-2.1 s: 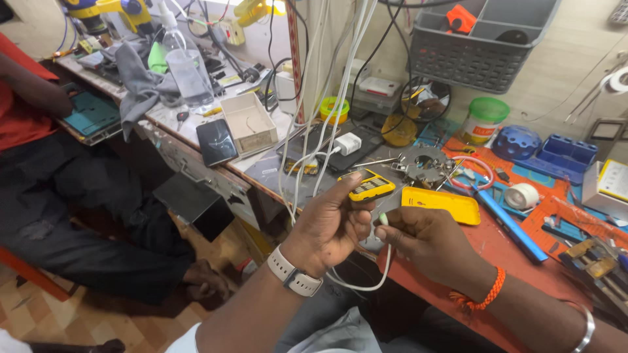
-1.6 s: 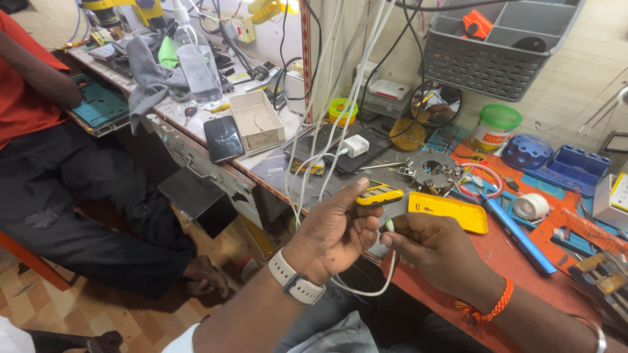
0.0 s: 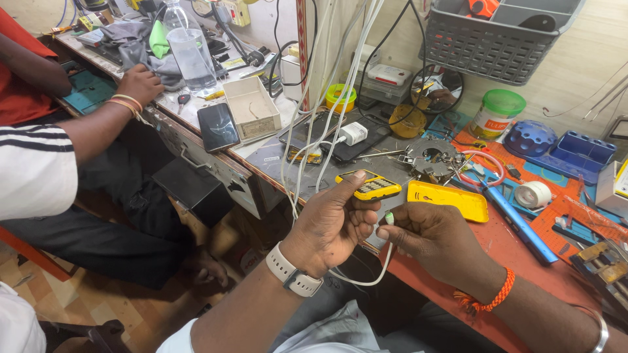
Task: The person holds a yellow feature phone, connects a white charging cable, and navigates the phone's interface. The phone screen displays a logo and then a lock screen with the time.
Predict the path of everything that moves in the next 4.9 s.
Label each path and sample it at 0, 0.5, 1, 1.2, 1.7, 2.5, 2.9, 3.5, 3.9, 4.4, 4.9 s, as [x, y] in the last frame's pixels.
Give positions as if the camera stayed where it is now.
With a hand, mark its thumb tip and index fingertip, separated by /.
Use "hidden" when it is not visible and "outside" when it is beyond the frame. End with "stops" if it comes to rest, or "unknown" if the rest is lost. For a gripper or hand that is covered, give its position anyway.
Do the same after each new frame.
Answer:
yellow feature phone: [370, 185] [361, 185] [359, 187] [360, 187] [363, 177] [362, 179] [366, 178] [361, 175] [366, 177] [364, 179] [361, 178]
white cable with green-tipped plug: [367, 283] [368, 284] [381, 284] [383, 285] [384, 290] [377, 289] [380, 290] [383, 288] stops
left hand: [356, 173]/[367, 189] [356, 176]/[366, 190] [359, 179]/[366, 189] [363, 181]/[363, 181] [372, 186]/[371, 184] [365, 187]/[368, 189] [368, 187]/[372, 191] [360, 178]/[370, 185] [365, 182]/[373, 185] stops
right hand: [383, 234]/[383, 228] [384, 234]/[387, 230] [385, 227]/[379, 232] [385, 228]/[371, 229] [383, 227]/[381, 236] [383, 224]/[380, 234] [387, 225]/[384, 234] [390, 223]/[386, 233] [385, 225]/[383, 235] [386, 225]/[384, 235] [392, 227]/[388, 231]

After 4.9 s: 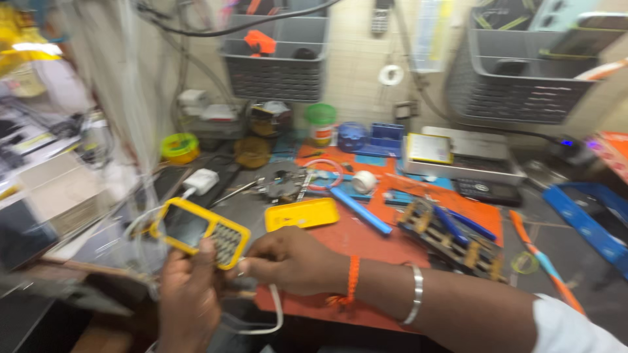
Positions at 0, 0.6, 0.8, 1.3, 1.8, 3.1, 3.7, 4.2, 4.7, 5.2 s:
yellow feature phone: [201, 233] [200, 233] [198, 231] [202, 231] [201, 234] [242, 230] [230, 245] [241, 229] stops
white cable with green-tipped plug: [259, 331] [257, 331] [254, 333] [274, 280] [277, 285] hidden hidden hidden hidden hidden
thick white charging cable: hidden hidden hidden [138, 114] [138, 114] [179, 252] [168, 267] outside hidden hidden
bunch of thin white cables: [122, 259] [122, 259] [122, 259] [122, 259] [122, 259] [122, 259] [122, 259] [122, 259] [122, 259] outside
left hand: [207, 239]/[217, 233] [204, 242]/[214, 235] [198, 239]/[209, 232] [203, 239]/[213, 232] [201, 239]/[214, 232] [193, 267]/[214, 267] [207, 247]/[224, 242] outside [192, 338]/[179, 339] [118, 342]/outside
right hand: [245, 269]/[247, 273] [238, 269]/[247, 271] [237, 269]/[243, 276] [245, 263]/[249, 273] [243, 265]/[246, 271] [251, 233]/[249, 243] [247, 241]/[248, 252] [258, 227]/[256, 234] [261, 232]/[261, 239] [256, 231]/[255, 236]

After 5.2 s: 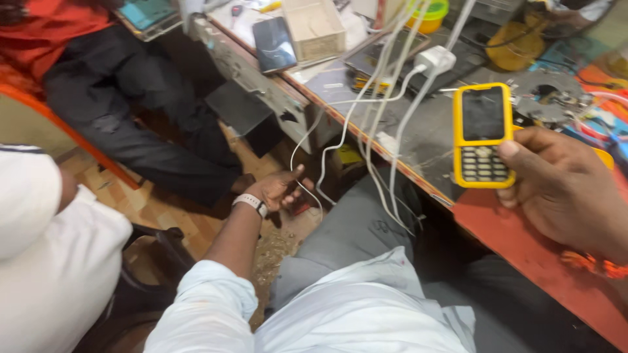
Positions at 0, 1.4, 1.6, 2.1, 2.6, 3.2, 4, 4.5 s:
white cable with green-tipped plug: hidden [373, 214] [321, 207] [314, 203] [307, 201] hidden hidden hidden
bunch of thin white cables: [296, 178] [403, 177] [390, 172] [359, 172] [364, 167] [346, 109] hidden hidden
left hand: [301, 169]/[304, 190] [357, 178]/[358, 198] [323, 179]/[318, 193] [309, 181]/[305, 192] [304, 177]/[297, 187] [298, 181]/[279, 185] [485, 106]/[487, 110] [489, 111]/[496, 120]
right hand: [506, 145]/[493, 151] [505, 151]/[489, 156] [505, 150]/[491, 157] [508, 154]/[493, 156] [508, 156]/[490, 157] [511, 147]/[492, 155] [493, 148]/[483, 143] [494, 157]/[489, 136]

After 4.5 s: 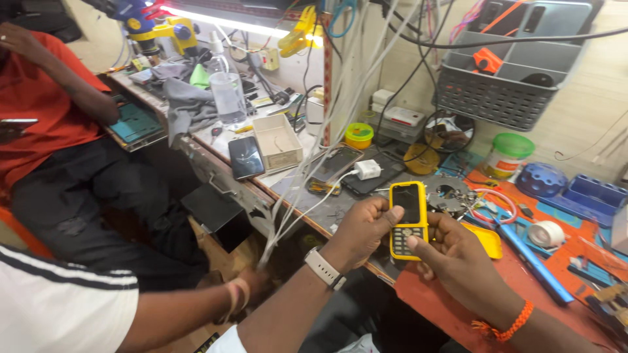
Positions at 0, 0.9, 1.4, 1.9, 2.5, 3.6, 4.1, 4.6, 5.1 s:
yellow feature phone: [408, 221] [403, 233] [401, 233] [401, 231] [388, 222] [407, 216] [426, 205] [426, 207] [432, 204]
black phone battery: hidden [405, 236] [402, 238] [412, 235] [391, 228] hidden hidden hidden hidden
left hand: [401, 208]/[409, 213] [402, 212]/[410, 242] [398, 211]/[414, 238] [395, 208]/[414, 240] [380, 197]/[404, 220] [405, 226]/[405, 218] [397, 229]/[392, 193] [394, 261]/[388, 249] [380, 227]/[376, 226]
right hand: [411, 241]/[407, 225] [399, 271]/[413, 249] [401, 264]/[411, 232] [417, 243]/[426, 220] [383, 288]/[396, 226] [418, 233]/[405, 234] [437, 221]/[423, 222] [439, 225]/[425, 226] [444, 222]/[432, 221]

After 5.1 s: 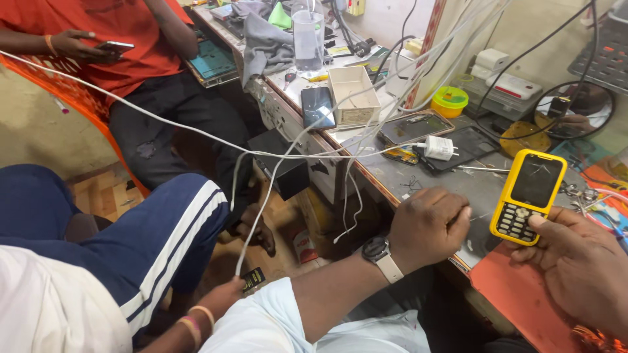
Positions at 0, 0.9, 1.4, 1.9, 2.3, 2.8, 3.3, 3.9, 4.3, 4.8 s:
yellow feature phone: [528, 197] hidden hidden hidden [495, 202] [496, 210] [493, 212] [500, 202] stops
left hand: [466, 210]/[462, 208] [358, 156]/[360, 155] unknown

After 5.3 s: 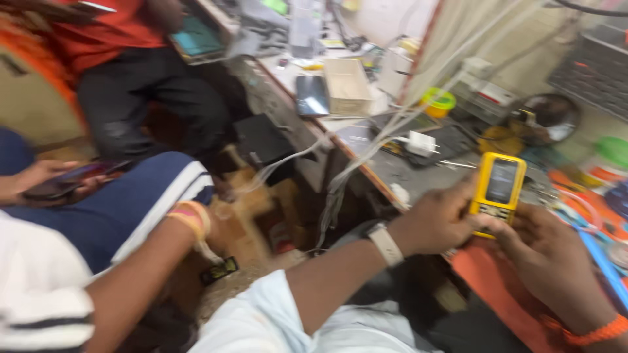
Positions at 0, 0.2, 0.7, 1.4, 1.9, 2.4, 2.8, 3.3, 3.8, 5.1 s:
yellow feature phone: [496, 194] [496, 191] [494, 187] [494, 192] [488, 193] [492, 193] [492, 191] [489, 192] [497, 192] [472, 176]
left hand: [491, 219]/[486, 161] [487, 219]/[482, 160] [491, 220]/[482, 157] [490, 215]/[496, 161] [485, 216]/[493, 159] [485, 217]/[494, 160] [484, 217]/[487, 163] [479, 217]/[482, 162] [406, 193]/[404, 207] [467, 183]/[468, 176]
right hand: [492, 226]/[492, 212] [493, 217]/[495, 204] [490, 220]/[493, 209] [487, 219]/[489, 208] [480, 219]/[484, 207] [485, 221]/[485, 207] [485, 218]/[485, 208] [481, 218]/[485, 209] [491, 222]/[499, 207] [516, 220]/[508, 201]

